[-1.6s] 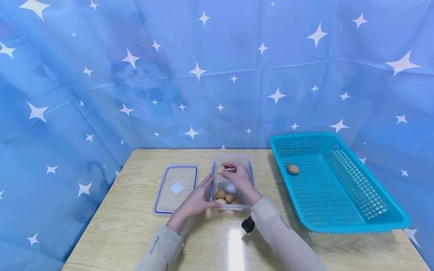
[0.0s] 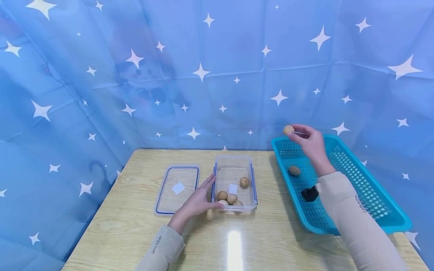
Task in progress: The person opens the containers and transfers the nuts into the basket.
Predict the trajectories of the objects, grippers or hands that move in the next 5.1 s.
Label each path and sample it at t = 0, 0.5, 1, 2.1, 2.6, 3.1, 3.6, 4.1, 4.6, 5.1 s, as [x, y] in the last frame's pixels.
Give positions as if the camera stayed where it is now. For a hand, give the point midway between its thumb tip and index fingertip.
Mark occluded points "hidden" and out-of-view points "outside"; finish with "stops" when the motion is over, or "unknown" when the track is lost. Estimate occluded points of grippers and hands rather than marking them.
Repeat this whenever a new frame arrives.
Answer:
brown walnut: [288, 130] [295, 141] [296, 159] [298, 167] stops
right hand: [296, 129] [304, 140] [304, 157] [308, 159] [302, 143] [288, 132] [266, 138] [246, 154] [234, 171] [226, 185]

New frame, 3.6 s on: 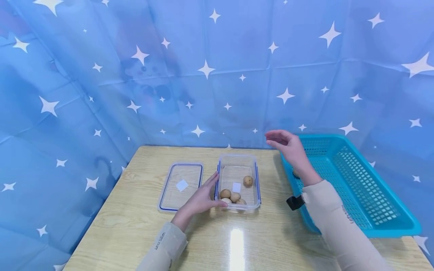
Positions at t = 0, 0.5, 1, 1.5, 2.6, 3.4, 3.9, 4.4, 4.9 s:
brown walnut: [225, 194] [225, 194] [225, 194] [225, 194] [225, 193] [225, 192] [225, 185] [233, 162] [257, 140]
right hand: [271, 137] [250, 153] [238, 170] [230, 184] [229, 189] [228, 189] [231, 181] [241, 159] [265, 137]

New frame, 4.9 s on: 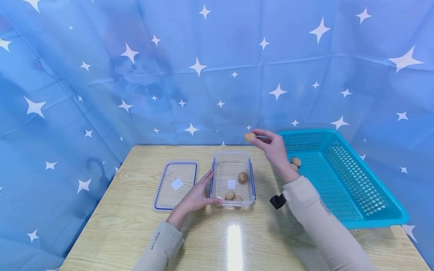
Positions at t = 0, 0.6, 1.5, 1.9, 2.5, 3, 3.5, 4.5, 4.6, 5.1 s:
brown walnut: [250, 137] [287, 127] [304, 149] [303, 158] stops
right hand: [258, 134] [296, 124] [311, 148] [311, 157] [312, 160] [314, 151] [304, 139] [260, 144] [257, 148] [242, 164]

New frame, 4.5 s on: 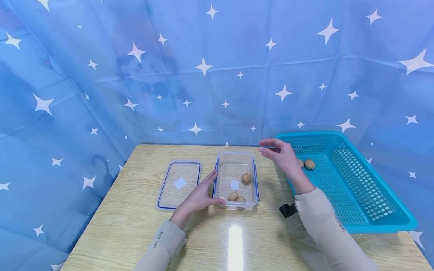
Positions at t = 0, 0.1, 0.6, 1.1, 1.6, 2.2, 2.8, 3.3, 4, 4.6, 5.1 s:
pale walnut: [222, 199] [222, 199] [222, 199] [222, 199] [223, 198] [223, 198] [222, 198] [222, 196] [227, 179] [260, 151] [291, 138]
right hand: [266, 145] [262, 149] [247, 165] [234, 178] [226, 189] [227, 196] [227, 198] [227, 196] [233, 178] [265, 150] [298, 136]

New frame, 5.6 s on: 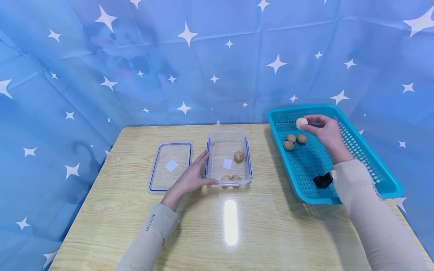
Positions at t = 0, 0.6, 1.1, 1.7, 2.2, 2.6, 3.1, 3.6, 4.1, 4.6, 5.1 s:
pale walnut: [302, 123] [301, 141] [299, 147] stops
right hand: [308, 121] [306, 138] [305, 144] [312, 136] [311, 124] [301, 118] [284, 114] [264, 125] [247, 141] [233, 155] [222, 166]

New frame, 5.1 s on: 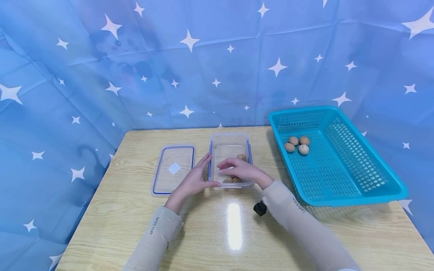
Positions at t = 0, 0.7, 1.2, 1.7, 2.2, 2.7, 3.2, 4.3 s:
brown walnut: [228, 181] [221, 181] [218, 181] [217, 180] [220, 165] [235, 140] [269, 114] [315, 139]
right hand: [224, 168] [224, 180] [223, 179] [221, 179] [225, 163] [243, 138] [278, 112] [322, 136]

